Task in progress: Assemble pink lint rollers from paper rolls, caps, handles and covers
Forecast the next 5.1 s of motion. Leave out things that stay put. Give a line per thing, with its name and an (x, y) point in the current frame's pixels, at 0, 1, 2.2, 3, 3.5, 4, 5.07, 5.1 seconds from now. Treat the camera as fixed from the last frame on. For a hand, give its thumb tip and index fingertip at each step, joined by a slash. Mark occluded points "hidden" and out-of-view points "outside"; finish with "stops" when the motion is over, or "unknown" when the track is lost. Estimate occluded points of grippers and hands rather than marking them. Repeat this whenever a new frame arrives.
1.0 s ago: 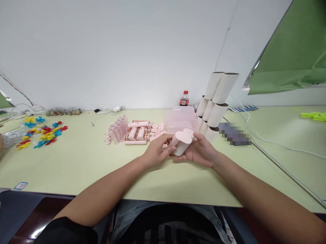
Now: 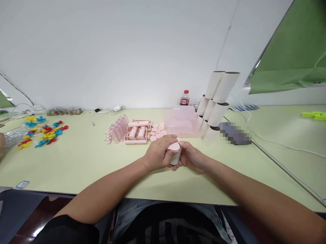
left hand: (176, 151)/(180, 141) (175, 148)/(177, 140) (173, 149)/(175, 141) (172, 148)/(175, 142) (172, 147)/(175, 142) (173, 144)/(174, 142) (168, 136)/(173, 133) (168, 136)/(173, 133)
right hand: (177, 141)/(169, 154) (175, 140)/(164, 152) (174, 142)/(164, 153) (173, 146)/(164, 156) (173, 146)/(165, 156) (172, 145)/(165, 155) (168, 149)/(166, 150) (167, 151)/(166, 149)

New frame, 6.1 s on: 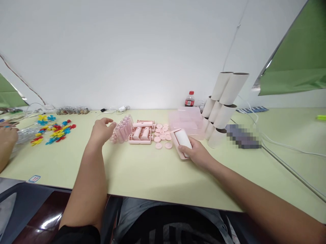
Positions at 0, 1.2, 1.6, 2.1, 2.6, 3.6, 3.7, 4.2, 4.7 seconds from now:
pink lint roller head with white roll: (181, 143) (189, 152) (189, 152) (189, 152) (189, 152) hidden hidden hidden hidden
pink handle end cap with loop: hidden (112, 136) (112, 136) (171, 151) (186, 146) (179, 150) (179, 151) (182, 146) (183, 147)
translucent pink handle: hidden hidden hidden hidden hidden (125, 134) (140, 136) (166, 137) (166, 142)
left hand: (116, 124)/(113, 123) (112, 139)/(110, 138) (112, 139)/(108, 139) (167, 147)/(163, 152) (143, 132)/(143, 131) (127, 129)/(125, 134) (141, 127)/(141, 134) (169, 133)/(165, 137) (168, 139)/(168, 141)
right hand: (179, 146)/(178, 142) (191, 140)/(189, 136) (190, 140)/(187, 138) (177, 166)/(171, 149) (182, 150)/(179, 141) (177, 154)/(173, 146) (177, 155)/(172, 148) (179, 150)/(177, 145) (179, 152)/(178, 147)

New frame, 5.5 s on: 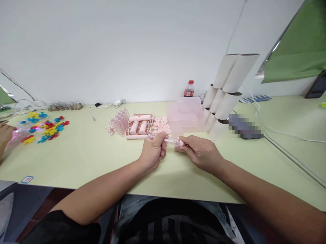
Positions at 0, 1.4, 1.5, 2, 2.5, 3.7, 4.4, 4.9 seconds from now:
pink lint roller head with white roll: hidden (188, 146) (188, 148) (191, 138) (196, 137) (190, 141) (189, 143) (189, 145)
pink handle end cap with loop: (181, 142) (161, 154) hidden hidden hidden hidden hidden hidden
translucent pink handle: (165, 139) (162, 137) (166, 136) (170, 138) (174, 142) (174, 143) (173, 144) (173, 146)
left hand: (168, 131)/(165, 141) (169, 132)/(170, 136) (174, 139)/(174, 142) (175, 143)/(170, 143) (179, 148)/(177, 143) (173, 147)/(174, 139) (173, 148)/(174, 141) (175, 150)/(173, 145)
right hand: (181, 145)/(177, 141) (185, 146)/(181, 134) (184, 148)/(181, 130) (192, 127)/(185, 124) (197, 123)/(187, 123) (183, 135)/(183, 129) (182, 136)/(183, 131) (181, 138)/(182, 133)

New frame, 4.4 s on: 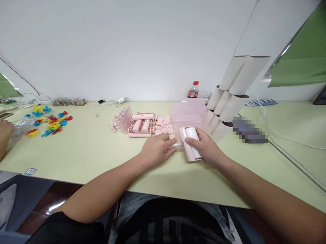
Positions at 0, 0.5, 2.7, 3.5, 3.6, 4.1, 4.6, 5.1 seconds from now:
pink lint roller head with white roll: (192, 144) (191, 146) (189, 124) (189, 127) (189, 127) (192, 131) (193, 138) (198, 135)
translucent pink handle: (175, 144) (175, 146) (168, 133) (169, 136) (169, 136) (172, 139) (172, 141) (177, 130)
translucent pink roller cover: hidden hidden (210, 115) (199, 122) (199, 123) (195, 130) (196, 136) (201, 135)
left hand: (175, 148)/(176, 142) (177, 151)/(175, 146) (174, 138)/(171, 129) (175, 140)/(173, 132) (175, 140)/(173, 132) (176, 142)/(175, 134) (176, 149)/(176, 131) (166, 133)/(170, 123)
right hand: (185, 137)/(185, 132) (183, 139)/(185, 134) (203, 105)/(199, 100) (193, 118)/(190, 109) (193, 118)/(189, 109) (190, 123)/(186, 111) (191, 129)/(185, 122) (200, 128)/(188, 127)

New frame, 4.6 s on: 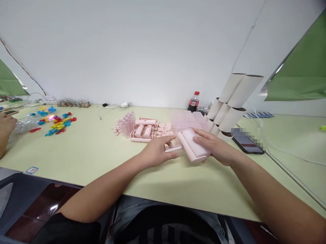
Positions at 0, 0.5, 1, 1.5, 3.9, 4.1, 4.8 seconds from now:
pink lint roller head with white roll: (193, 145) (198, 143) (197, 143) (196, 143) (149, 105) stops
pink handle end cap with loop: hidden (163, 132) (160, 137) (161, 136) (148, 89) stops
translucent pink handle: (173, 147) (179, 136) (177, 139) (177, 139) (148, 97) stops
translucent pink roller cover: (196, 143) (201, 142) (200, 142) (199, 143) (149, 107) stops
left hand: (177, 155)/(176, 138) (169, 139)/(172, 129) (162, 140)/(169, 133) (160, 137)/(169, 134) (146, 96)/(148, 91) (147, 96)/(148, 91) (147, 94)/(148, 88)
right hand: (191, 136)/(186, 129) (200, 136)/(188, 134) (200, 137)/(189, 133) (200, 139)/(189, 132) (179, 164)/(172, 149) (179, 164)/(171, 150) (179, 166)/(171, 154)

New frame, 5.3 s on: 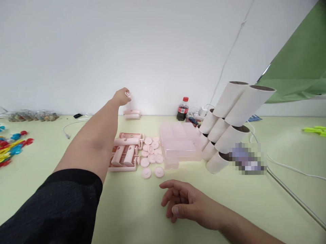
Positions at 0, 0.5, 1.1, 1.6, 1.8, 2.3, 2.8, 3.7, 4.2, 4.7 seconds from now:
white paper roll: (250, 106) (250, 106) (250, 106) (250, 106) (250, 106) (250, 106) (250, 106) (242, 105) (203, 147) (175, 171)
left hand: (130, 102)/(130, 94) (129, 103)/(127, 98) (129, 103)/(128, 97) (130, 103)/(127, 92) (131, 103)/(124, 90) (143, 110)/(144, 103) (164, 188)/(167, 189) (169, 202)/(173, 200) (174, 206)/(178, 204) (159, 179)/(160, 174)

